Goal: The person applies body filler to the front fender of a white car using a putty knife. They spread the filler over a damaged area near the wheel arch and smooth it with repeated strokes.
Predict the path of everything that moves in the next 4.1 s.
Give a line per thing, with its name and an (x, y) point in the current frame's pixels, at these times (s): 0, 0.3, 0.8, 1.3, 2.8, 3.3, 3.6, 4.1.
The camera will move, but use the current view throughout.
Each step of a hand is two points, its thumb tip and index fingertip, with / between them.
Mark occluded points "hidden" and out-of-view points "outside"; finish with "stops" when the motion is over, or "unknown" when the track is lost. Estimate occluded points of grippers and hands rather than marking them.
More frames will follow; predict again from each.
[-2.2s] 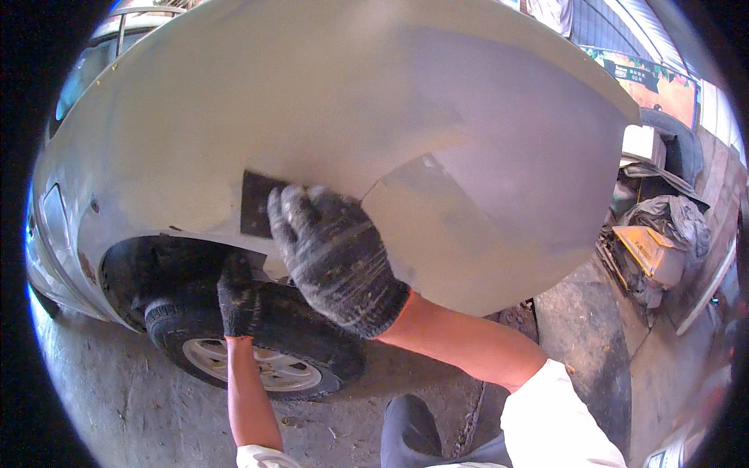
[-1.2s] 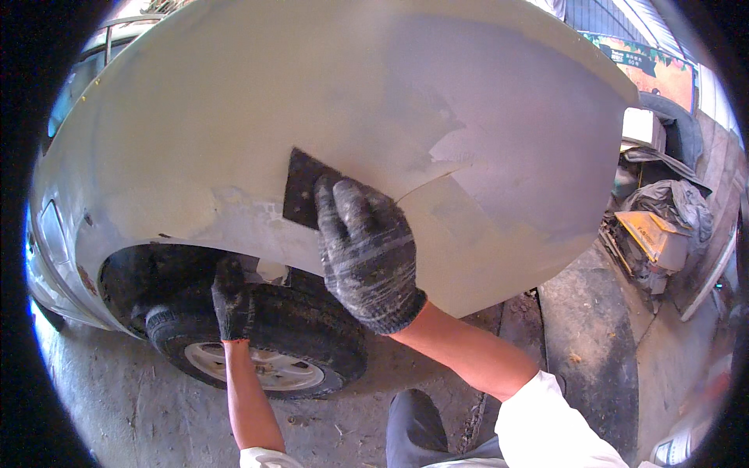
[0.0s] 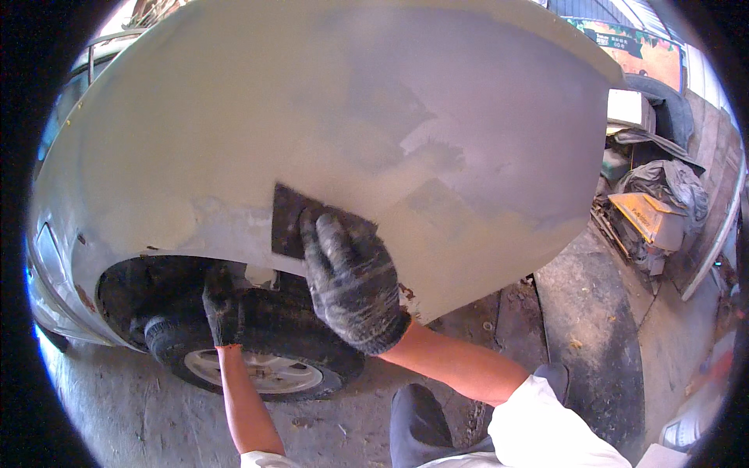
metal putty spreader blade: (298, 220) (401, 170) (339, 187) (440, 126) (326, 175) (331, 282) (427, 292) (428, 347)
metal blade with filler: (250, 276) (249, 276) (250, 277) (251, 274) (248, 279) (239, 293) (332, 384) (353, 355)
left hand: (232, 288)/(218, 263) (231, 289)/(217, 262) (233, 287)/(221, 266) (232, 289)/(217, 263) (227, 289)/(216, 266) (227, 322)/(204, 297) (288, 388)/(277, 364) (304, 366)/(293, 345)
right hand: (321, 271)/(312, 233) (409, 218)/(411, 180) (348, 245)/(347, 201) (444, 180)/(454, 141) (350, 226)/(344, 182) (371, 313)/(360, 273) (439, 319)/(438, 311) (447, 348)/(440, 331)

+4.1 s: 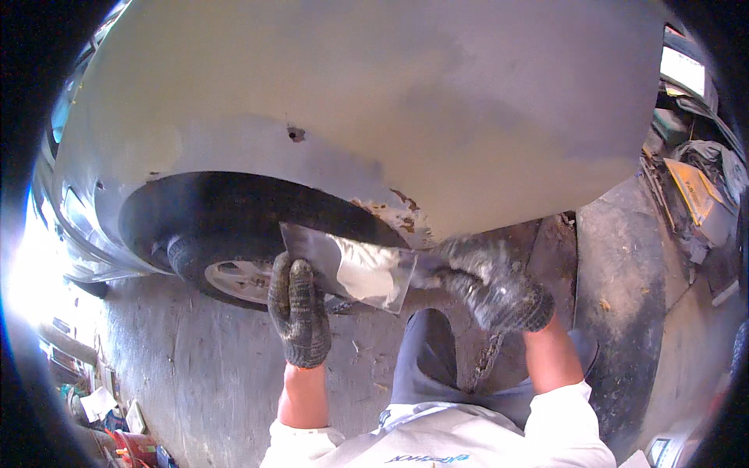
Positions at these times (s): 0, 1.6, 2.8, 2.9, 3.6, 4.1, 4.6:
metal putty spreader blade: (424, 269) (333, 170) (310, 180) (385, 149) (382, 149) (492, 116) (371, 167)
metal blade with filler: (349, 268) (270, 199) stops
left hand: (296, 275)/(289, 254) (257, 213)/(243, 189) (261, 213)/(248, 189) (263, 212)/(249, 188) (251, 215)/(239, 191) (254, 216)/(234, 189) (257, 217)/(234, 190)
right hand: (445, 274)/(439, 253) (344, 220)/(334, 179) (340, 221)/(323, 177) (400, 203)/(395, 158) (383, 194)/(386, 158) (489, 163)/(501, 131) (376, 212)/(377, 168)

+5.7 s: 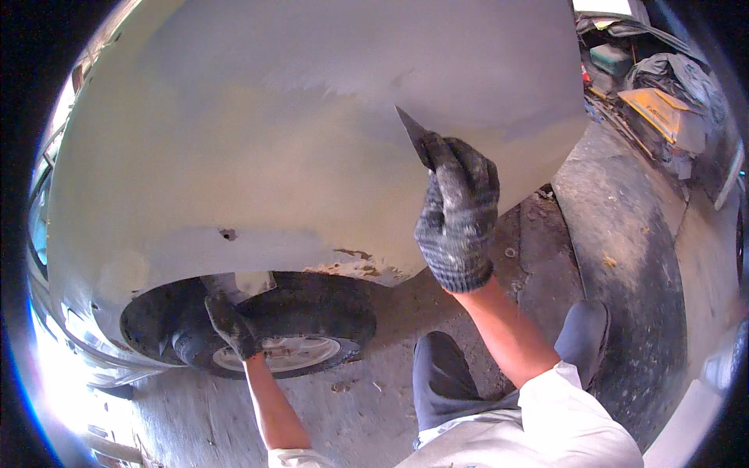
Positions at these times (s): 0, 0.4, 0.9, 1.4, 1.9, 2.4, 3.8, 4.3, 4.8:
metal putty spreader blade: (415, 136) (334, 175) (341, 222) (327, 147) (281, 252) (424, 138) (378, 318) (380, 314) (506, 181)
metal blade with filler: (240, 284) (239, 287) (242, 284) (242, 284) (240, 283) (243, 284) (314, 336) (340, 332) (265, 293)
left hand: (228, 312)/(208, 298) (236, 307)/(210, 288) (238, 301)/(212, 285) (239, 304)/(213, 284) (239, 301)/(218, 283) (240, 302)/(213, 285) (300, 374)/(281, 361) (345, 374)/(331, 341) (253, 322)/(232, 298)
right hand: (444, 183)/(440, 141) (349, 229)/(343, 180) (356, 265)/(344, 224) (340, 193)/(341, 150) (299, 300)/(282, 260) (428, 181)/(434, 145) (393, 328)/(397, 318) (392, 329)/(394, 305) (516, 180)/(517, 179)

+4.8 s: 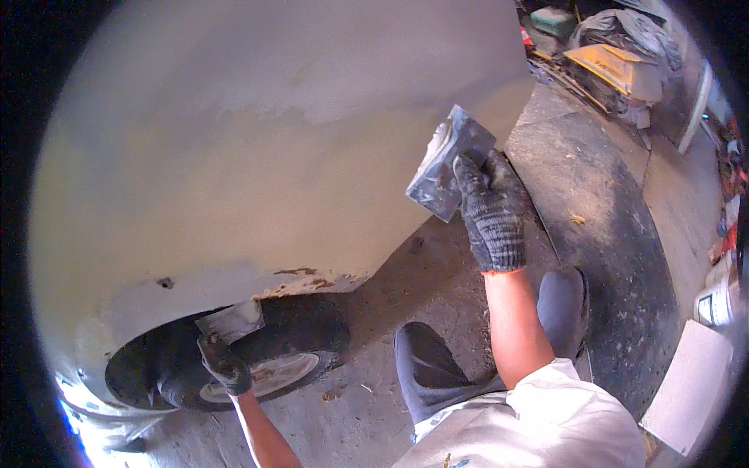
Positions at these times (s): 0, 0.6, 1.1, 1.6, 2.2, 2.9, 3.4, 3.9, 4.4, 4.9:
metal putty spreader blade: (448, 161) (338, 159) (375, 124) (266, 243) (332, 315) (472, 99) (312, 169) (343, 184) (402, 112) (260, 222)
metal blade with filler: (231, 322) (228, 319) (230, 318) (231, 320) (319, 376) (238, 336) (220, 325) (219, 326) (218, 330) (223, 331)
left hand: (226, 353)/(201, 334) (225, 351)/(199, 331) (227, 351)/(202, 331) (234, 348)/(204, 330) (289, 397)/(279, 376) (221, 366)/(213, 353) (207, 353)/(196, 341) (202, 355)/(195, 342) (204, 359)/(196, 347) (213, 362)/(201, 350)
right hand: (459, 158)/(462, 156) (367, 194)/(362, 167) (379, 166)/(382, 143) (287, 281)/(278, 244) (347, 332)/(341, 320) (474, 131)/(477, 109) (326, 215)/(329, 172) (355, 227)/(342, 192) (396, 150)/(413, 118) (279, 261)/(271, 220)

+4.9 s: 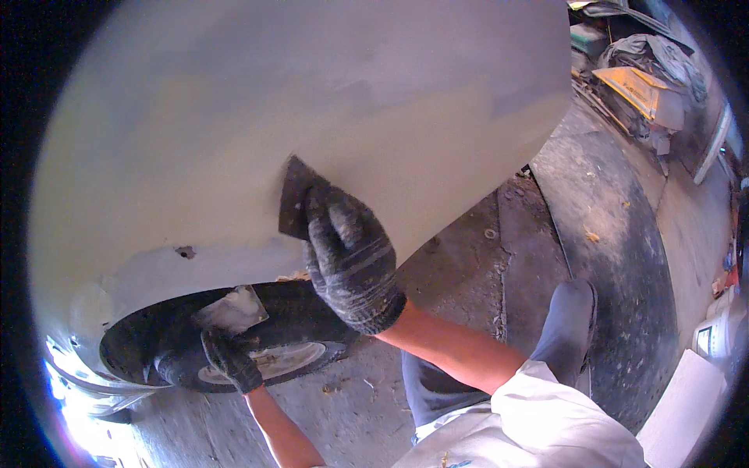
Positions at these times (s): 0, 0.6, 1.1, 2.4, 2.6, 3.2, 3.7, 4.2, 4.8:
metal putty spreader blade: (298, 199) (320, 296) (419, 187) (316, 310) (356, 320) (499, 100) (339, 202) (295, 296) (453, 158)
metal blade with filler: (231, 311) (315, 366) (282, 331) (318, 363) (320, 342) (285, 359) (280, 368) (273, 371) (279, 354)
left hand: (216, 342)/(205, 329) (277, 378)/(267, 354) (269, 353)/(249, 339) (280, 373)/(272, 353) (291, 356)/(279, 336) (266, 378)/(255, 361) (259, 385)/(252, 363) (248, 388)/(241, 366) (263, 374)/(248, 356)
right hand: (311, 242)/(312, 197) (346, 332)/(330, 298) (456, 233)/(446, 212) (355, 329)/(341, 304) (396, 345)/(381, 325) (499, 133)/(511, 111) (345, 245)/(348, 207) (325, 318)/(307, 284) (467, 210)/(464, 185)

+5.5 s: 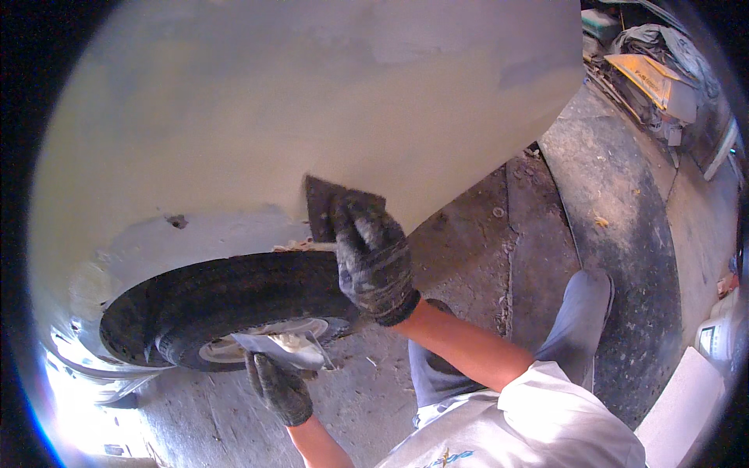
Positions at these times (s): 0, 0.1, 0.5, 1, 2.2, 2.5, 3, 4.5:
metal putty spreader blade: (331, 206) (319, 230) (325, 326) (500, 53) (377, 311) (377, 316) (367, 309) (437, 263)
metal blade with filler: (282, 350) (284, 350) (289, 332) (283, 341) (292, 342) (321, 339) (341, 338) (250, 282)
left hand: (254, 364)/(250, 343) (257, 362)/(252, 339) (270, 346)/(260, 326) (256, 366)/(253, 344) (276, 378)/(260, 364) (314, 375)/(288, 358) (341, 379)/(331, 345) (244, 315)/(234, 298)
right hand: (344, 244)/(341, 207) (340, 271)/(327, 235) (371, 346)/(350, 319) (495, 81)/(508, 63) (382, 314)/(386, 303) (388, 320)/(387, 306) (390, 319)/(388, 295) (444, 266)/(437, 263)

